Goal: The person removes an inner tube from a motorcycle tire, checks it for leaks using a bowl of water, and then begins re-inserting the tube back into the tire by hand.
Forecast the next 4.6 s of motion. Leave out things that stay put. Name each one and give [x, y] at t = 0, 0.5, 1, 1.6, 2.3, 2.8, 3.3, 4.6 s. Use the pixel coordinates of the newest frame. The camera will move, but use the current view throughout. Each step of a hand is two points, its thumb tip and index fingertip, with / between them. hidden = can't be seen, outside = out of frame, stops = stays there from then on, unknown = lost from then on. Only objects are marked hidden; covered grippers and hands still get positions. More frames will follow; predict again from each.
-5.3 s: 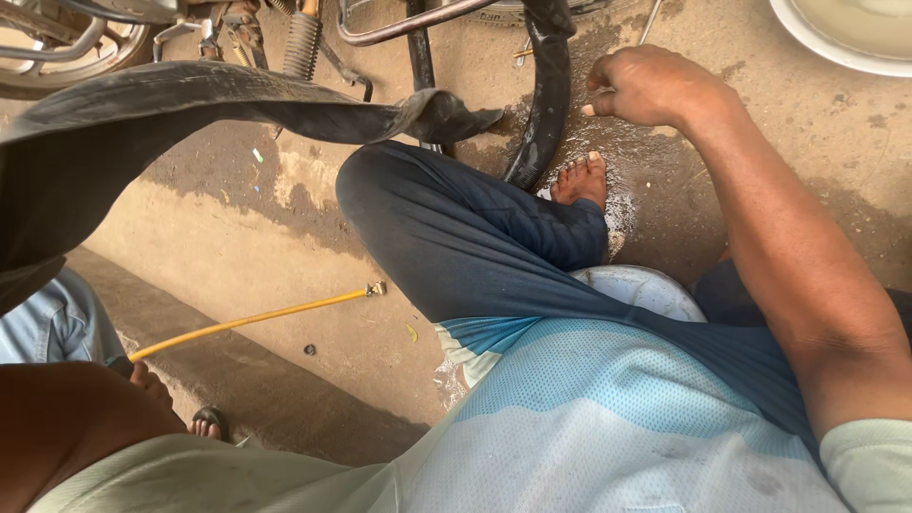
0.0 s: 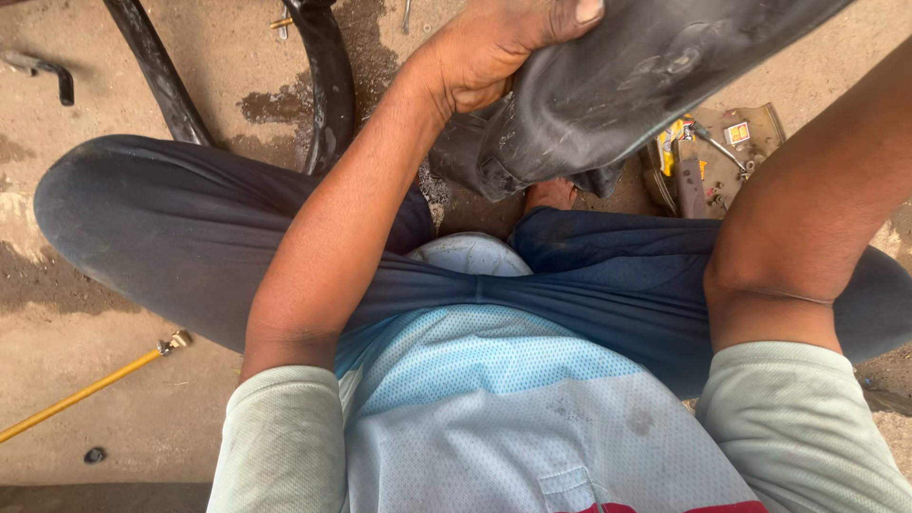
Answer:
wide flat black rubber strip (cut inner tube): [627, 93] [683, 63] [631, 173] [402, 68] [595, 11] [551, 5] [481, 25] outside
left hand: [584, 13]/[600, 18] [601, 161]/[622, 89] [566, 257]/[628, 185] [424, 157]/[501, 81] [476, 81]/[471, 51] outside outside outside

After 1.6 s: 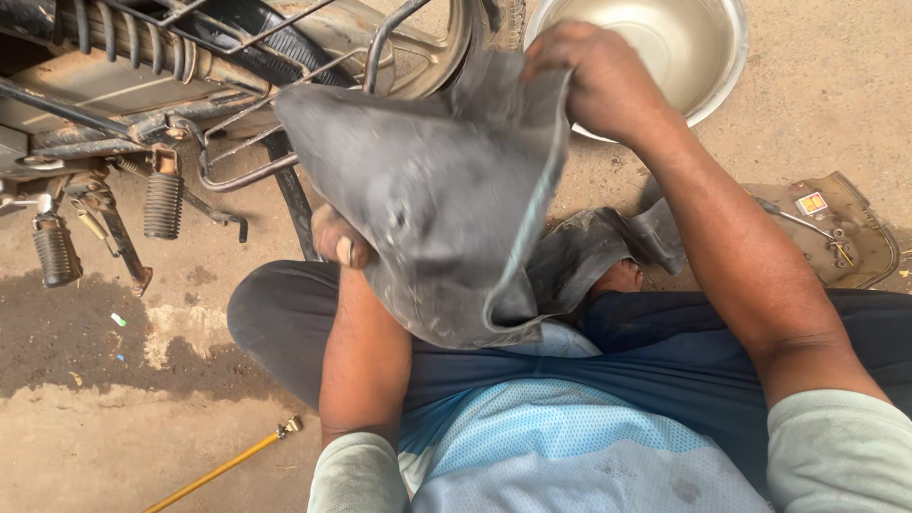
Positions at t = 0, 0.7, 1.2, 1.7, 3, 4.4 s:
wide flat black rubber strip (cut inner tube): [442, 207] [589, 138] [546, 146] [503, 164] [489, 145] [672, 139]
left hand: [451, 266]/[508, 205] [503, 203]/[502, 180] [518, 105]/[486, 67] [428, 73]/[430, 72] [429, 103]/[400, 57] [408, 128]/[420, 137]

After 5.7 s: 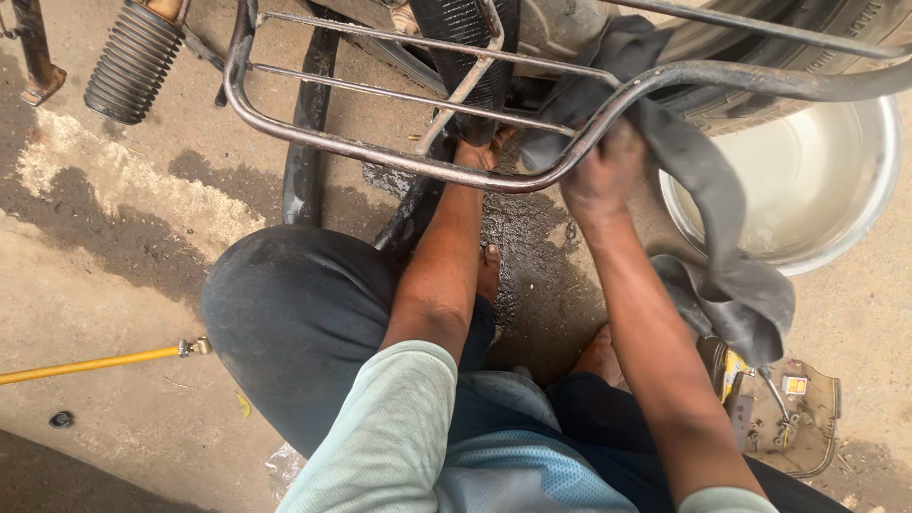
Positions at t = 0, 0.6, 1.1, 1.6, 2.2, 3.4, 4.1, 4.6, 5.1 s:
wide flat black rubber strip (cut inner tube): [691, 178] [627, 159] [600, 155] [600, 162] [592, 168] [619, 175] [599, 232] [729, 162] [677, 169]
left hand: [488, 104]/[497, 106] [484, 104]/[493, 108] [477, 106]/[486, 109] [474, 126]/[483, 126] [473, 96]/[486, 98] [485, 93]/[493, 102] [486, 85]/[488, 96] [490, 83]/[497, 95] [487, 85]/[495, 93]
right hand: [588, 137]/[589, 120] [510, 129]/[503, 97] [493, 121]/[487, 96] [501, 121]/[497, 97] [492, 113]/[493, 86] [520, 108]/[514, 76] [533, 213]/[544, 178] [605, 129]/[600, 85] [578, 122]/[585, 96]

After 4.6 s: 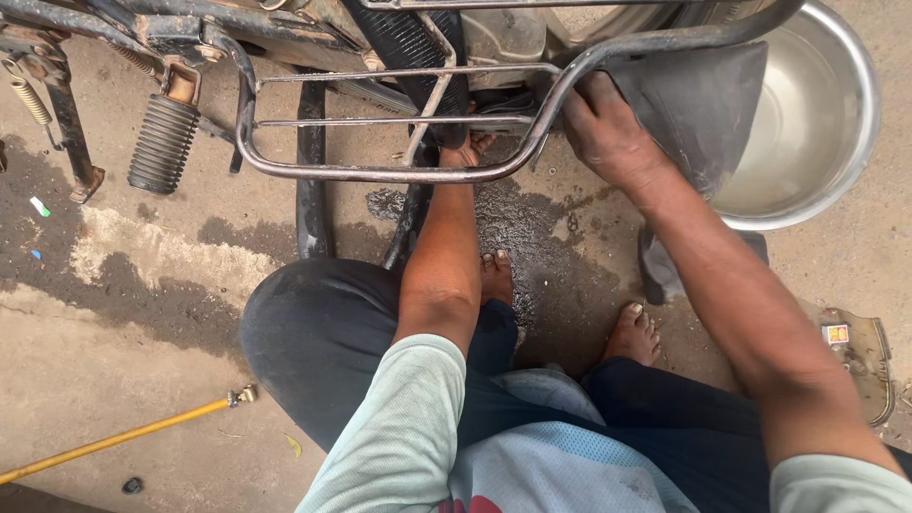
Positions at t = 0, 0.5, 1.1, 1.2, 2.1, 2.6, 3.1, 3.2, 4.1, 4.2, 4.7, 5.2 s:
wide flat black rubber strip (cut inner tube): [698, 121] [654, 139] [639, 192] [632, 211] [673, 130] [640, 217] [645, 171] [651, 162] [632, 164] [630, 182] [634, 200] [686, 235]
left hand: [468, 99]/[476, 109] [465, 102]/[474, 107] [438, 88]/[445, 95] [431, 88]/[438, 94] [628, 86]/[601, 73] [517, 89]/[540, 79] [534, 107]/[545, 107] [532, 106]/[542, 105] [502, 73]/[519, 84] [480, 70]/[499, 80] [452, 118]/[469, 126] [687, 132]/[693, 115]
right hand: [570, 113]/[555, 75] [549, 114]/[552, 90] [519, 116]/[517, 91] [506, 115]/[501, 86] [561, 116]/[569, 95] [554, 109]/[536, 84] [551, 130]/[558, 99] [548, 126]/[558, 99] [521, 125]/[540, 95] [506, 147]/[523, 113] [511, 268]/[505, 251] [535, 244]/[543, 224]

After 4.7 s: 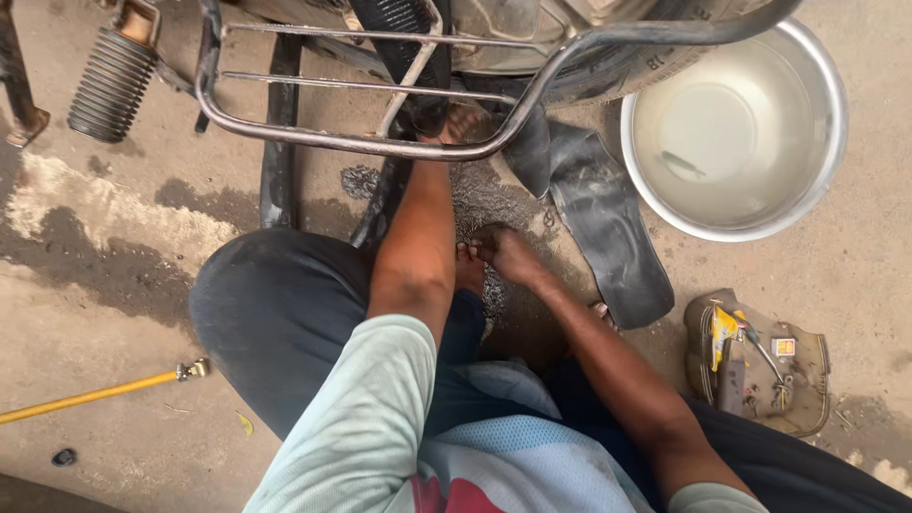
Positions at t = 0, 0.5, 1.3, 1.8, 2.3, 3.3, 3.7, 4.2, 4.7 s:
wide flat black rubber strip (cut inner tube): [598, 207] [640, 227] [670, 118] [659, 117] [648, 116] [620, 124] [591, 163] [594, 159] [553, 160]
motorcycle rear wheel with tire: [563, 50] [563, 50] [563, 50] [563, 50] [563, 50] [563, 50] [563, 50] [594, 11] [591, 36]
left hand: [440, 104]/[454, 119] [649, 127]/[656, 120] [534, 107]/[554, 108] [529, 121]/[543, 119] [531, 110]/[525, 113] [514, 105]/[505, 84] [500, 116]/[490, 111] [538, 128]/[529, 79] [532, 97]/[519, 68]
right hand: [478, 253]/[475, 237] [504, 232]/[513, 215] [570, 104]/[576, 86] [565, 102]/[573, 86] [575, 93]/[585, 80] [551, 103]/[566, 96] [520, 135]/[527, 129] [609, 86]/[613, 57] [549, 178]/[577, 145]

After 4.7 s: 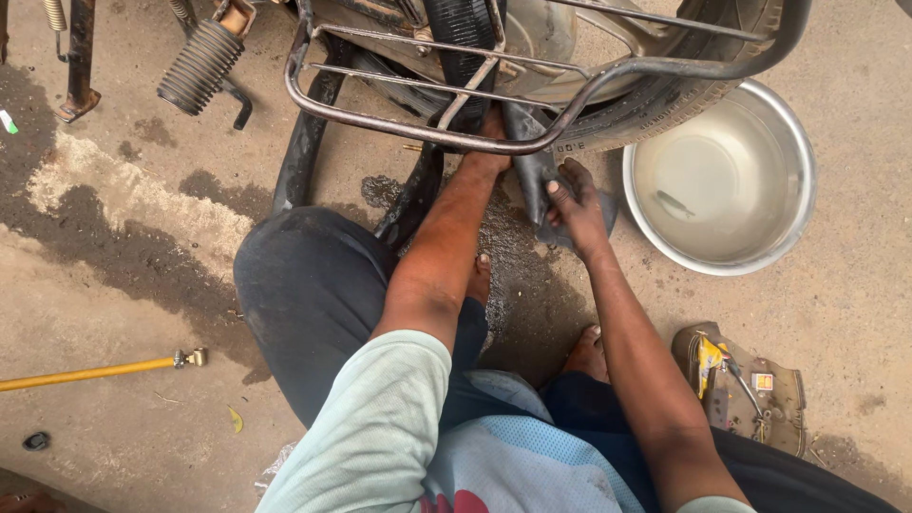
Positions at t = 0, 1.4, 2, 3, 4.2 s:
wide flat black rubber strip (cut inner tube): [549, 178] [649, 131] [679, 96] [616, 90] [571, 100]
left hand: [532, 122]/[521, 97] [542, 162]/[526, 119] [526, 169]/[520, 129] [526, 170]/[523, 131] [532, 141]/[530, 132]
right hand: [547, 190]/[572, 165] [574, 179]/[565, 166] [595, 105]/[596, 92] [589, 119]/[592, 104] [555, 161]/[538, 138]

